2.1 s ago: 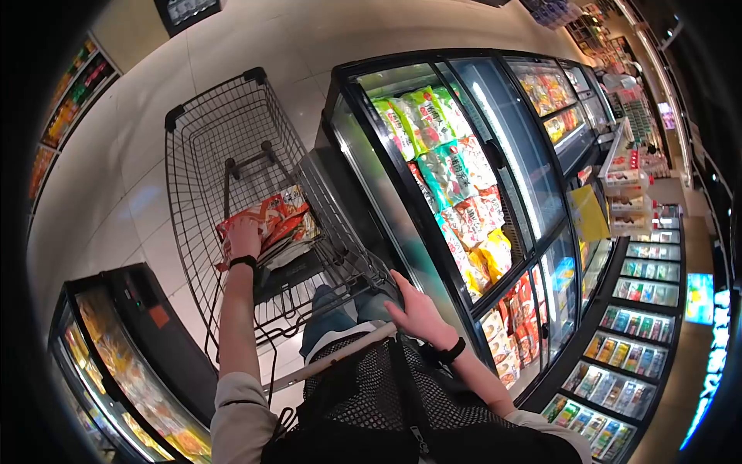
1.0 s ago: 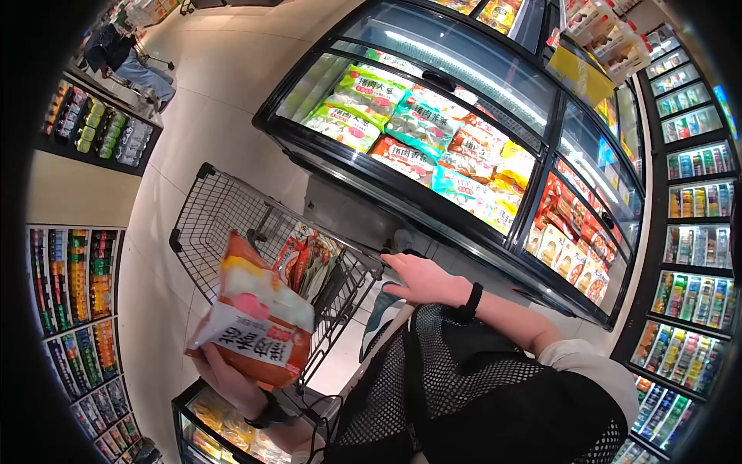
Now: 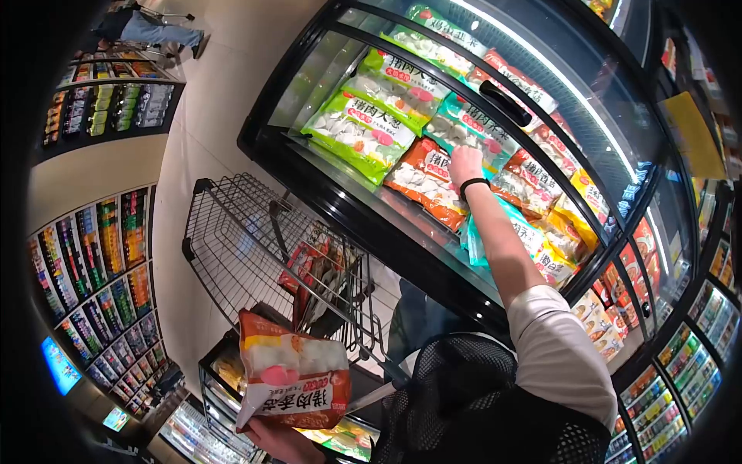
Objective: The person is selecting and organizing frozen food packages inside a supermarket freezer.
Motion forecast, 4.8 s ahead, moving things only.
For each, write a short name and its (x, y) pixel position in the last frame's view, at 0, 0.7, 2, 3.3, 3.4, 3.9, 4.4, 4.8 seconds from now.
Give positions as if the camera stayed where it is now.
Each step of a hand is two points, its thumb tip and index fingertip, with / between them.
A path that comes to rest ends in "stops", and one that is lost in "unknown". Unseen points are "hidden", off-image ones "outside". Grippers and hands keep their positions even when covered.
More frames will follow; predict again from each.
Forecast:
orange dumpling bag: (293, 374) (288, 356) (332, 347) (438, 334) (431, 328) (442, 280) (472, 152) (474, 137)
teal dumpling bag: (470, 133) (442, 187) stops
left hand: (246, 414)/(243, 400) (244, 400)/(239, 388) (271, 440)/(248, 405) (382, 390)/(379, 359) (384, 373)/(382, 341) (409, 331)/(399, 297) (424, 266)/(412, 235) (326, 355)/(318, 342)
right hand: (454, 160)/(458, 157) (428, 218)/(427, 216) (443, 306)/(371, 269) (538, 319)/(488, 283) (489, 336)/(467, 299) (476, 291)/(464, 274) (504, 160)/(495, 155) (500, 142)/(493, 144)

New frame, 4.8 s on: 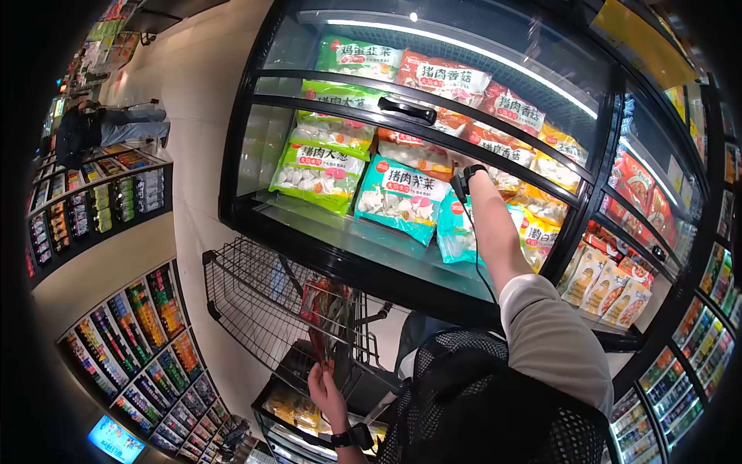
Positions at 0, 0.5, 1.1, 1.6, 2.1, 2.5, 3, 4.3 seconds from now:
wire shopping cart: (290, 311) (290, 311) (290, 311) (290, 311) (290, 311) (302, 322) (309, 326) (409, 383)
sliding glass freezer lid: (423, 67) (423, 67) (420, 72) (420, 64) (379, 154) (387, 170) (414, 169) (414, 169)
left hand: (326, 373)/(319, 364) (353, 400)/(339, 392) (346, 403)/(334, 396) (349, 424)/(336, 420) (348, 426)/(341, 421) (356, 424)/(360, 423) (363, 420)/(367, 421) (465, 444)/(462, 431)
right hand: (441, 138)/(437, 141) (448, 156)/(467, 156) (411, 141)/(414, 109) (377, 177)/(404, 150) (352, 275)/(370, 258) (354, 314)/(362, 287) (383, 407)/(378, 393) (520, 400)/(523, 394)

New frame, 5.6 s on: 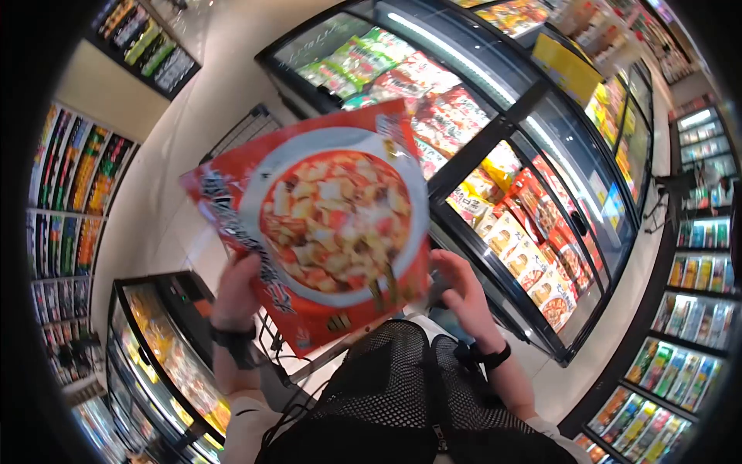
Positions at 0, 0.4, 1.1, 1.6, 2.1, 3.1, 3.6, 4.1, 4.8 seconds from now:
red fish soup package: (322, 223) (528, 276) (501, 253) (520, 260) (555, 281) (567, 296) (566, 282) (581, 247) (548, 191)
left hand: (269, 257)/(280, 230) (507, 293)/(517, 280) (502, 283)/(496, 270) (522, 266)/(518, 254) (553, 273)/(549, 269) (546, 221)/(553, 205) (540, 225)/(548, 209) (542, 224)/(550, 209) (539, 217)/(548, 200)
right hand: (447, 292)/(437, 252) (562, 303)/(545, 290) (588, 313)/(573, 295) (557, 284)/(552, 277) (570, 302)/(564, 298) (574, 311)/(568, 311) (575, 298)/(573, 295) (583, 266)/(580, 265) (558, 212)/(556, 210)

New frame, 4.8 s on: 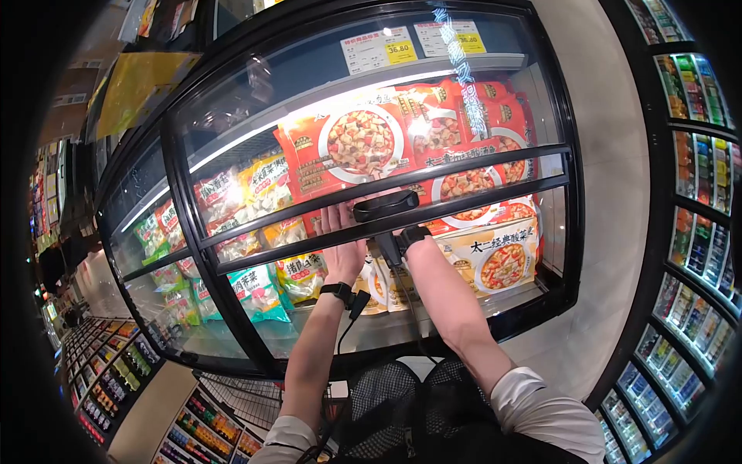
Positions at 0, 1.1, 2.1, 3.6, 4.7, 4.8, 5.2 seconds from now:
red fish soup package: hidden hidden (274, 435) outside (463, 438) (464, 431) (503, 363)
left hand: (360, 227)/(342, 200) (367, 252)/(358, 226) (275, 442)/(268, 438) outside (398, 431)/(411, 408) (392, 424)/(409, 399) (387, 400)/(404, 380)
right hand: (380, 171)/(375, 174) (463, 352)/(470, 332) (414, 382)/(409, 360) (341, 433)/(330, 415) (494, 417)/(470, 388) (494, 408)/(472, 381) (519, 354)/(502, 337)

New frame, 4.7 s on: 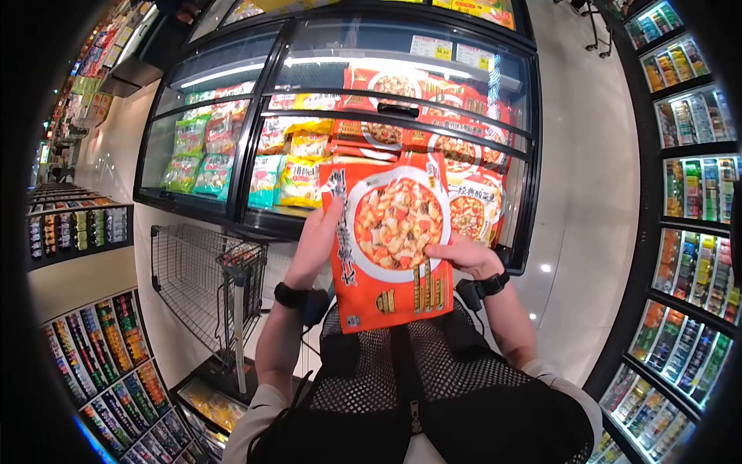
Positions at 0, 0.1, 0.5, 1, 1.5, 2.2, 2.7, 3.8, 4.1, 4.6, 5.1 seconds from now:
red fish soup package: (388, 241) (392, 238) (442, 190) (460, 172) (474, 123) (474, 116) (475, 117) (484, 107) stops
red fish soup package: hidden hidden hidden hidden hidden hidden hidden (171, 308) (223, 282) (232, 281) (231, 280)
left hand: (338, 199)/(355, 200) (337, 191)/(358, 193) (335, 208)/(356, 209) (315, 227)/(298, 216) (316, 221)/(307, 215) (316, 223)/(308, 216) (318, 223)/(310, 215) (166, 267)/(171, 256) (214, 286)/(214, 288) (225, 286)/(222, 284) (225, 283)/(224, 283)
right hand: (423, 248)/(408, 228) (426, 240)/(412, 224) (458, 211)/(447, 201) (466, 172)/(457, 169) (472, 132)/(468, 130) (476, 126)/(473, 124) (473, 132)/(487, 125) (299, 266)/(287, 239) (301, 269)/(288, 237) stops

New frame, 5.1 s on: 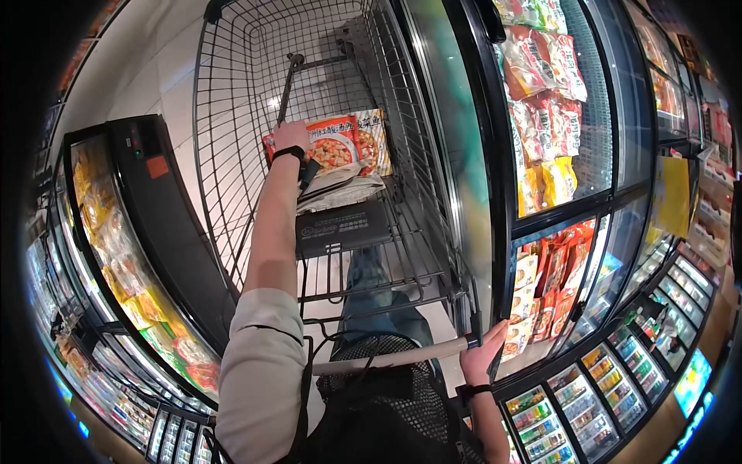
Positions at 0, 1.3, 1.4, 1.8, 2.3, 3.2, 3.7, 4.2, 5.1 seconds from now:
wire shopping cart: (322, 157) (322, 157) (322, 157) (322, 157) (330, 143) (324, 134) (323, 133) (322, 131) (328, 171)
red fish soup package: (319, 148) (517, 445) (538, 457) (515, 398) (535, 340) (558, 293) (558, 284) stops
left hand: (303, 135)/(300, 130) outside outside (533, 408)/(531, 406) (473, 353)/(486, 338) (456, 342)/(452, 333) (465, 340)/(458, 332) (463, 332)/(450, 328) (468, 374)/(466, 350)
right hand: (469, 337)/(505, 321) (491, 342)/(514, 325) (514, 378)/(525, 349) (519, 391)/(512, 373) (533, 354)/(532, 348) (551, 306)/(548, 299) (546, 304)/(538, 302) (517, 341)/(534, 338) (514, 342)/(532, 331)

